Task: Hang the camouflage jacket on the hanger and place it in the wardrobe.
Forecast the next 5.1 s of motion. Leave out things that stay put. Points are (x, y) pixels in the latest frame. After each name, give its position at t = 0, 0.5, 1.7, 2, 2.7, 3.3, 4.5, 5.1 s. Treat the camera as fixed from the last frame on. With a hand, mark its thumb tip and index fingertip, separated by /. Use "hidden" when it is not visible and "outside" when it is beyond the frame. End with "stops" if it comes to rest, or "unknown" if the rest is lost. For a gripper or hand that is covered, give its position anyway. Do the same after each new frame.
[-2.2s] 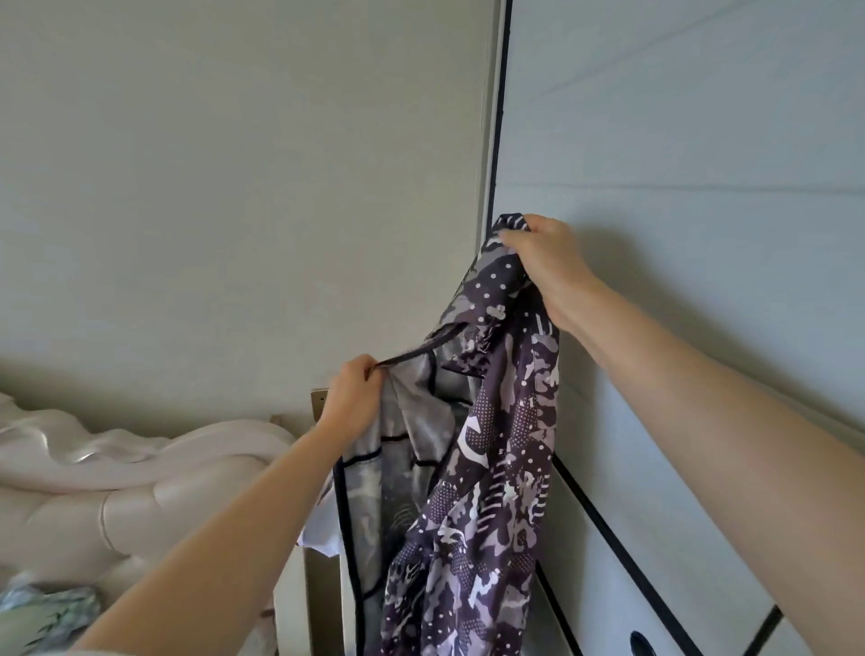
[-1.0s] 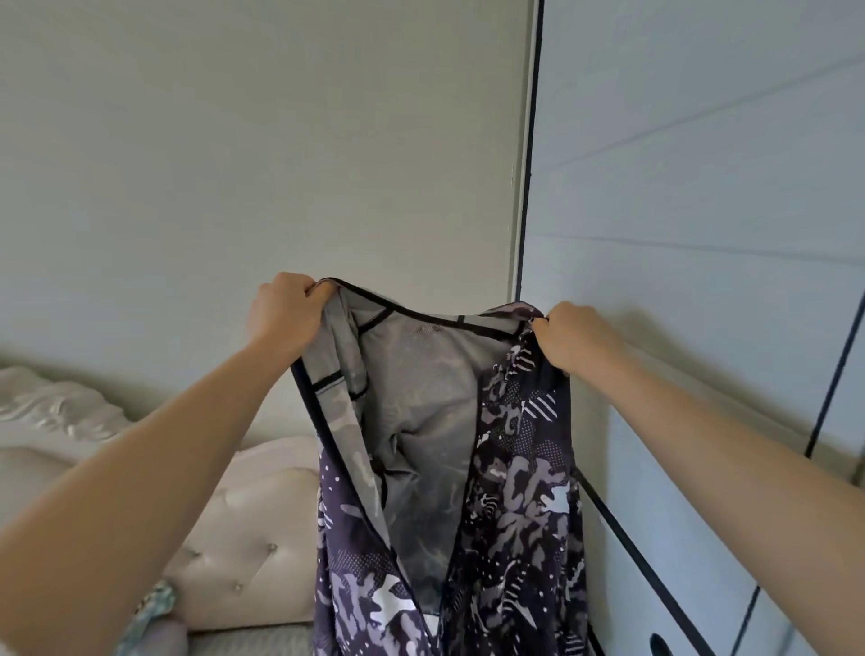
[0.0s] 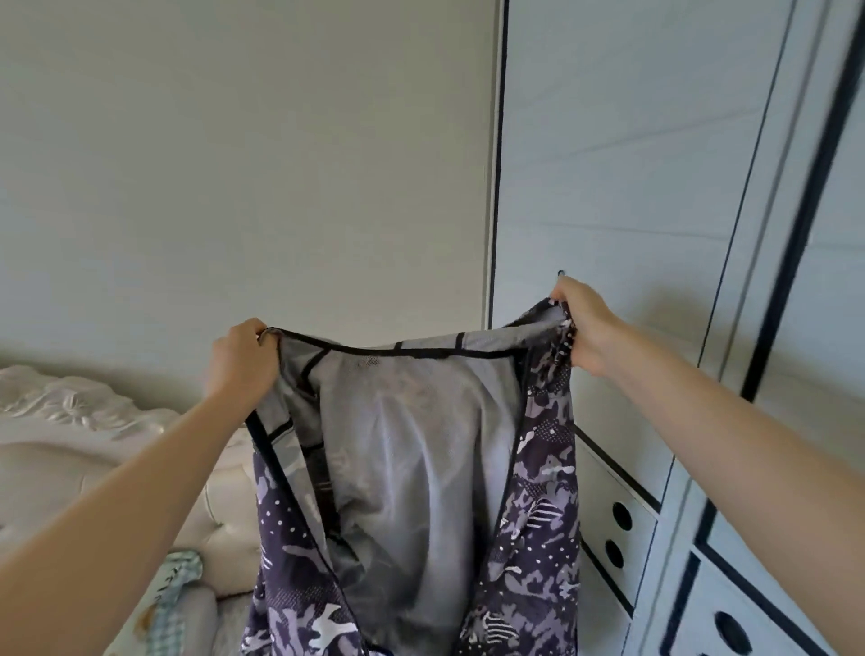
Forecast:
purple camouflage jacket: (416, 507) outside hidden hidden hidden hidden hidden hidden
left hand: (262, 334)/(272, 347) (245, 389)/(258, 408) outside unknown
right hand: (543, 304)/(552, 307) (632, 394)/(576, 409) unknown

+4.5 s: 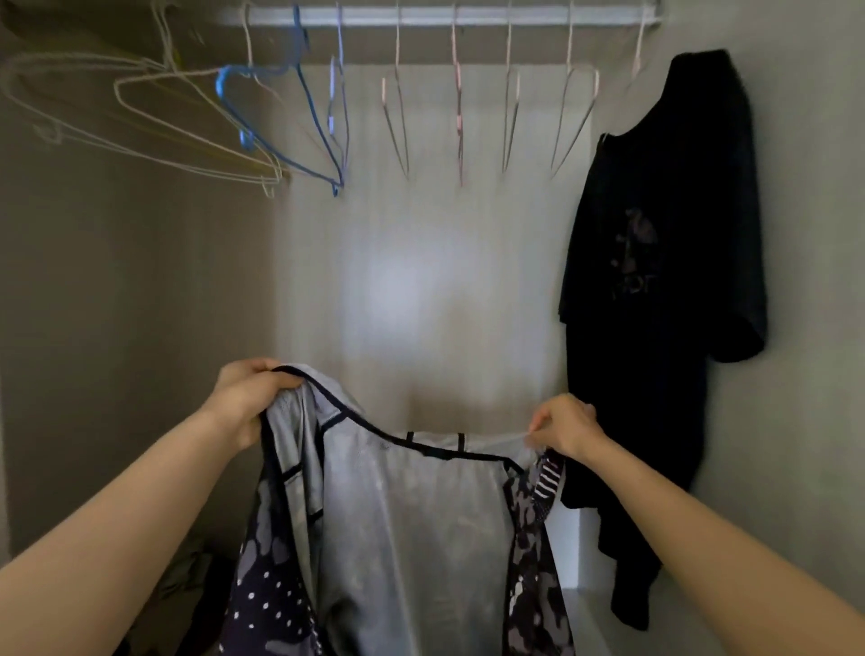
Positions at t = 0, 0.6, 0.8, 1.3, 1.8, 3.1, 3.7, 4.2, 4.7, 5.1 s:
purple camouflage jacket: (399, 541) (412, 463) (413, 439) (394, 405) (381, 401) (372, 570) (360, 643) (367, 620) (367, 620) outside
pink wire hanger: (574, 108) (574, 108) (574, 108) (568, 101) (591, 75) (501, 383) (460, 453) (427, 481) (434, 474) (434, 485)
left hand: (297, 386)/(300, 378) (388, 340)/(391, 336) (393, 336)/(389, 337) (393, 344)/(366, 364) (377, 350)/(383, 336) (366, 395)/(359, 394) (341, 417)/(339, 416) (370, 398)/(372, 405) (393, 444)/(381, 446) (396, 435)/(378, 437)
right hand: (523, 447)/(535, 444) (570, 215)/(580, 224) (606, 99)/(607, 127) (564, 79)/(573, 96) (586, 71)/(583, 72) (581, 392)/(554, 394) (556, 444)/(546, 466) (513, 475)/(509, 497) (528, 473)/(523, 498) (534, 490)/(536, 518)

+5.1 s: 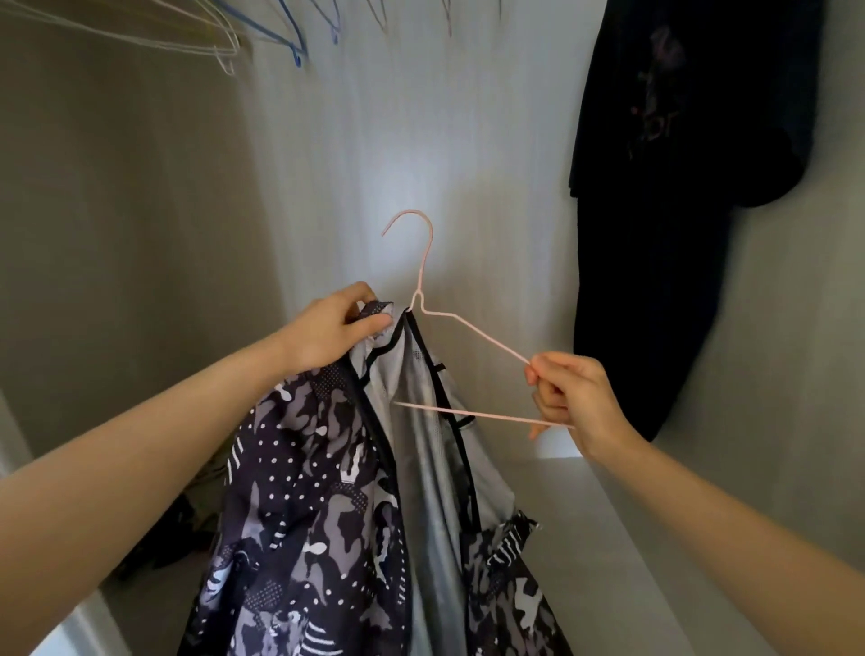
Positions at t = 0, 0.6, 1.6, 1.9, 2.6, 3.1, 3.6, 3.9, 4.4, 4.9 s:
purple camouflage jacket: (372, 507) (371, 527) (411, 443) (412, 345) (394, 290) (378, 279) (404, 278) (407, 284) (416, 266) (424, 264)
pink wire hanger: (430, 363) (413, 354) (426, 334) (399, 187) (393, 180) (380, 133) (412, 137) (396, 158) (387, 94) (409, 111)
left hand: (389, 318)/(372, 322) (365, 310)/(357, 309) (371, 281)/(378, 265) (318, 128)/(320, 95) (263, 158)/(291, 112) (238, 46)/(283, 11) (284, 41)/(325, 5) (267, 117)/(295, 78) (292, 29)/(292, 1) (329, 29)/(328, 14)
right hand: (531, 361)/(531, 386) (459, 479)/(474, 498) (533, 299)/(555, 310) (546, 125)/(575, 131) (503, 95)/(525, 100) (592, 146)/(600, 141) (567, 132)/(602, 136) (567, 143)/(595, 124) (552, 60)/(531, 26) (496, 19)/(544, 49)

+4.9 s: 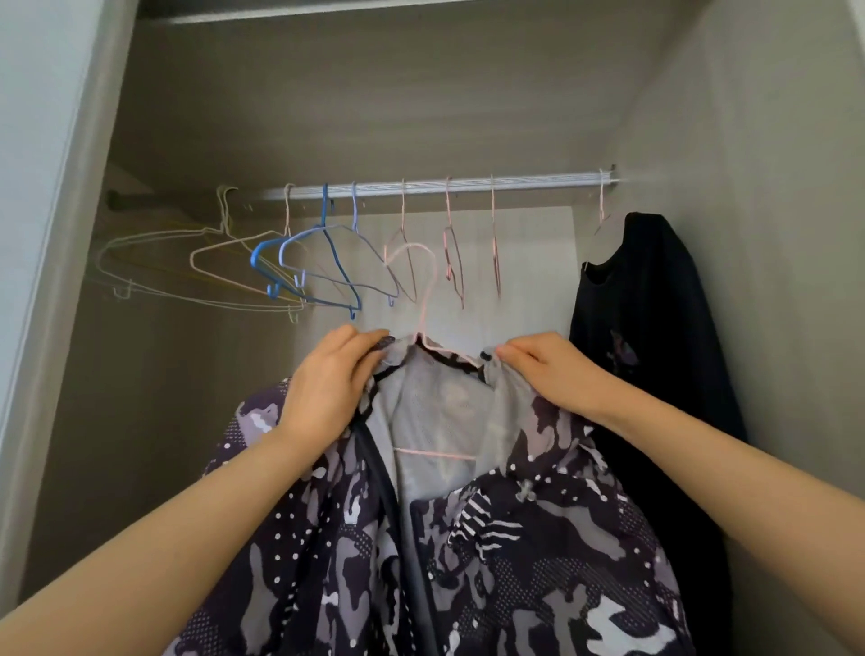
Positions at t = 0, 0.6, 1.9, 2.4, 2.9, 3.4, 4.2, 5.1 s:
purple camouflage jacket: (432, 527) (468, 521) (489, 521) (441, 518) (508, 517) (638, 508) (705, 488) (604, 382)
pink wire hanger: (430, 399) (441, 391) (467, 349) (422, 371) (472, 371) (584, 368) (641, 328) (584, 174)
left hand: (380, 347)/(380, 333) (355, 349)/(355, 354) (410, 344)/(403, 365) (359, 333)/(357, 349) (421, 340)/(415, 357) (535, 349)/(520, 367) (603, 315)/(592, 292) (585, 266)/(565, 222)
right hand: (494, 347)/(528, 372) (508, 349)/(548, 371) (512, 310)/(550, 336) (547, 372)/(544, 386) (605, 346)/(578, 373) (729, 343)/(687, 373) (813, 283)/(774, 329) (636, 191)/(618, 203)

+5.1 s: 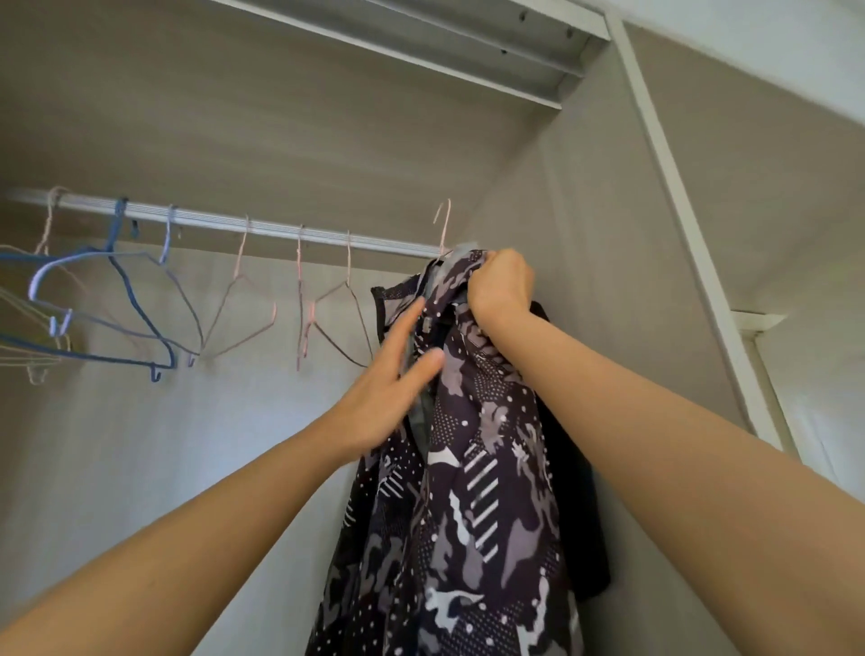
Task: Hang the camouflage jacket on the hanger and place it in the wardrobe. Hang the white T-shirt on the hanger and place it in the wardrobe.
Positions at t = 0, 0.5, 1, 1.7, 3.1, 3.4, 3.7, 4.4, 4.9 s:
purple camouflage jacket: (459, 480) (434, 494) (426, 548) outside hidden hidden hidden hidden hidden
pink wire hanger: (445, 246) (409, 277) (413, 282) (413, 282) hidden hidden hidden hidden hidden
left hand: (444, 345)/(425, 293) (438, 449)/(417, 374) (405, 470)/(405, 401) (312, 629)/(324, 569) unknown
right hand: (493, 272)/(476, 281) (445, 305)/(441, 305) (411, 355)/(426, 312) (391, 605)/(390, 527) unknown

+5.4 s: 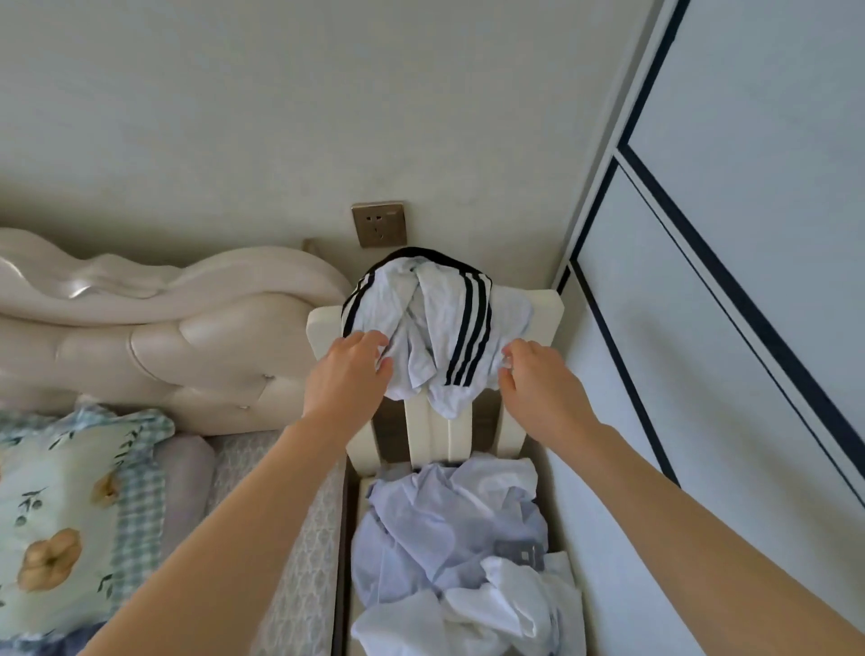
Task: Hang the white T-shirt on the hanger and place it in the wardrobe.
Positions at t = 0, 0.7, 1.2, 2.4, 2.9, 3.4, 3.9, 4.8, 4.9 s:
white T-shirt with black stripes: (432, 327) (424, 334) (417, 336) (482, 637) outside hidden hidden hidden hidden
left hand: (385, 349)/(385, 337) (385, 275)/(382, 278) (366, 302)/(373, 291) (384, 508)/(393, 510) unknown
right hand: (507, 363)/(507, 355) (464, 272)/(482, 289) (462, 294)/(460, 279) (740, 649)/(761, 636) unknown

